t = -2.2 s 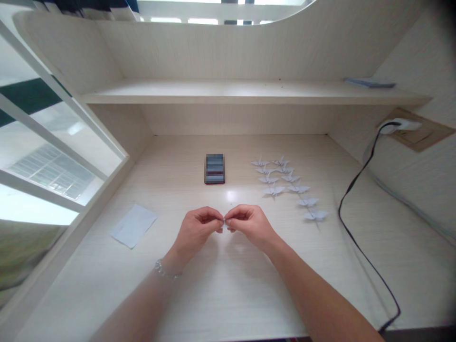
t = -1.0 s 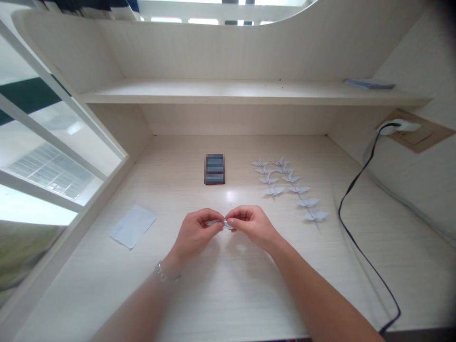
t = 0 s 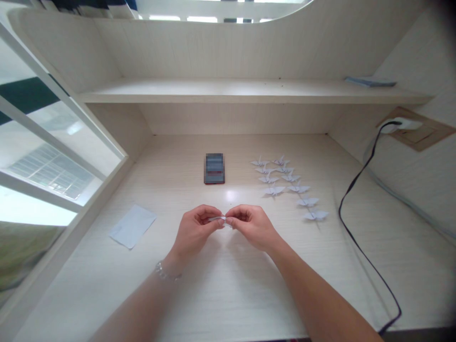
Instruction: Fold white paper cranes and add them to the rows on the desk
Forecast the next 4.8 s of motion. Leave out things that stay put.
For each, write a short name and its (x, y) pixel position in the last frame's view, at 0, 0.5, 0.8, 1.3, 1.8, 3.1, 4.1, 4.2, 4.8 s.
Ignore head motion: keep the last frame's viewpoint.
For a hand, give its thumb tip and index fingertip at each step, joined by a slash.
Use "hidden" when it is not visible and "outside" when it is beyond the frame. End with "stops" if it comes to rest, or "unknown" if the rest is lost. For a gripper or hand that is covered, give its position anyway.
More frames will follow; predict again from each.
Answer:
right hand: (228, 220)/(225, 220) (229, 220)/(225, 219) (229, 220)/(229, 219) (228, 222)/(230, 220) (227, 221)/(229, 218) (230, 225)/(230, 217) (236, 225)/(235, 220) (236, 224)/(234, 216) (233, 226)/(232, 218)

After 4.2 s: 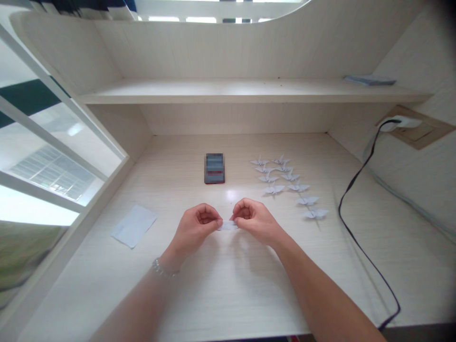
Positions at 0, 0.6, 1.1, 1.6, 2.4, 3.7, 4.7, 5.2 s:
partly folded white paper crane: (228, 225) (224, 227) (224, 220) (224, 213) (224, 210) (225, 208) stops
left hand: (223, 222)/(219, 219) (221, 226)/(223, 216) (222, 221)/(223, 212) (222, 215)/(221, 214) (223, 214)/(219, 209) (222, 214)/(223, 211) stops
right hand: (236, 223)/(235, 215) (233, 225)/(232, 216) (230, 222)/(227, 219) (226, 212)/(226, 214) (228, 211)/(228, 209) (229, 213)/(227, 212) (229, 213)/(227, 212) (229, 212)/(225, 208)

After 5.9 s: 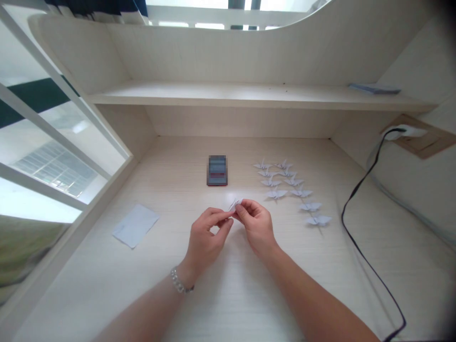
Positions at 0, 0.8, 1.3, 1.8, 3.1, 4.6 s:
partly folded white paper crane: (233, 207) (227, 207) (226, 211) (228, 212) (229, 221) (230, 220)
left hand: (231, 222)/(234, 212) (226, 215)/(226, 216) (227, 216)/(225, 216) (229, 217)/(229, 217) (233, 220)/(234, 220) (233, 222)/(232, 223)
right hand: (238, 207)/(239, 204) (230, 214)/(231, 211) (228, 215)/(228, 210) (228, 215)/(227, 212) (233, 212)/(234, 212) (236, 206)/(235, 207)

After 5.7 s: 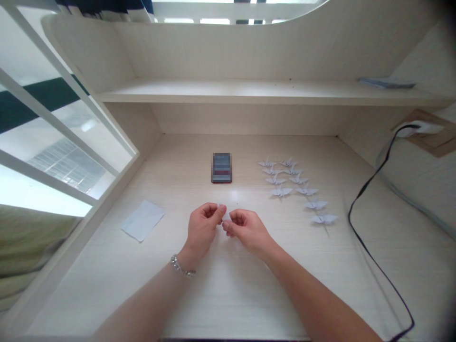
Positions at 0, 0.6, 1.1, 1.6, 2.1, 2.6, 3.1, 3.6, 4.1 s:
partly folded white paper crane: (225, 217) (225, 218) (225, 215) (234, 212) (235, 213) (231, 207) (232, 208) (232, 210) (232, 221)
left hand: (225, 208)/(223, 213) (226, 209)/(222, 215) (221, 204)/(222, 213) (232, 217)/(229, 210) (237, 219)/(235, 219) (234, 216)/(228, 210) (232, 214)/(229, 210) (232, 218)/(230, 214) (231, 221)/(231, 217)
right hand: (222, 224)/(225, 226) (226, 220)/(229, 226) (227, 220)/(230, 225) (239, 211)/(240, 205) (238, 208)/(239, 203) (235, 212)/(237, 207) (234, 213)/(237, 209) (234, 217)/(234, 214) (235, 222)/(234, 216)

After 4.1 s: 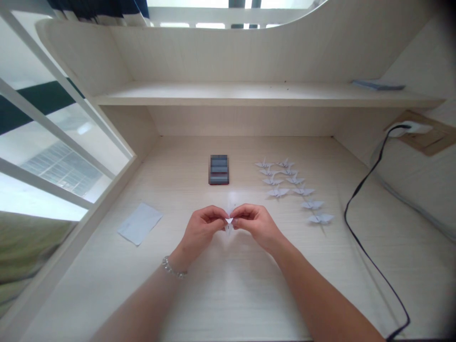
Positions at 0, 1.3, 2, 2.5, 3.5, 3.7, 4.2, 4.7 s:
right hand: (233, 223)/(231, 217) (231, 220)/(236, 216) (231, 217)/(236, 208) (232, 216)/(236, 210) (232, 222)/(232, 215) stops

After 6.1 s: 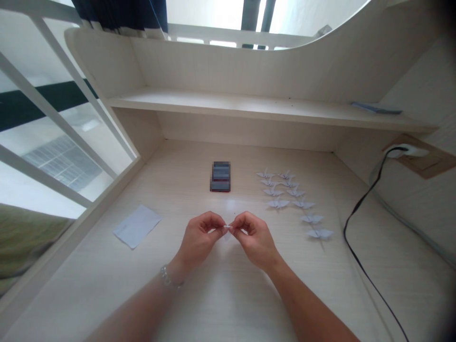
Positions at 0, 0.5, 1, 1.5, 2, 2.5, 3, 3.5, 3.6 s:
partly folded white paper crane: (228, 229) (230, 225) (229, 220) (227, 226) (225, 217) stops
left hand: (228, 228)/(225, 227) (231, 227)/(227, 214) (226, 223)/(226, 222) (226, 226)/(226, 228) (226, 223)/(225, 218) stops
right hand: (232, 229)/(234, 230) (233, 223)/(237, 224) (232, 224)/(231, 219) (230, 225)/(228, 227) (231, 226)/(228, 220) stops

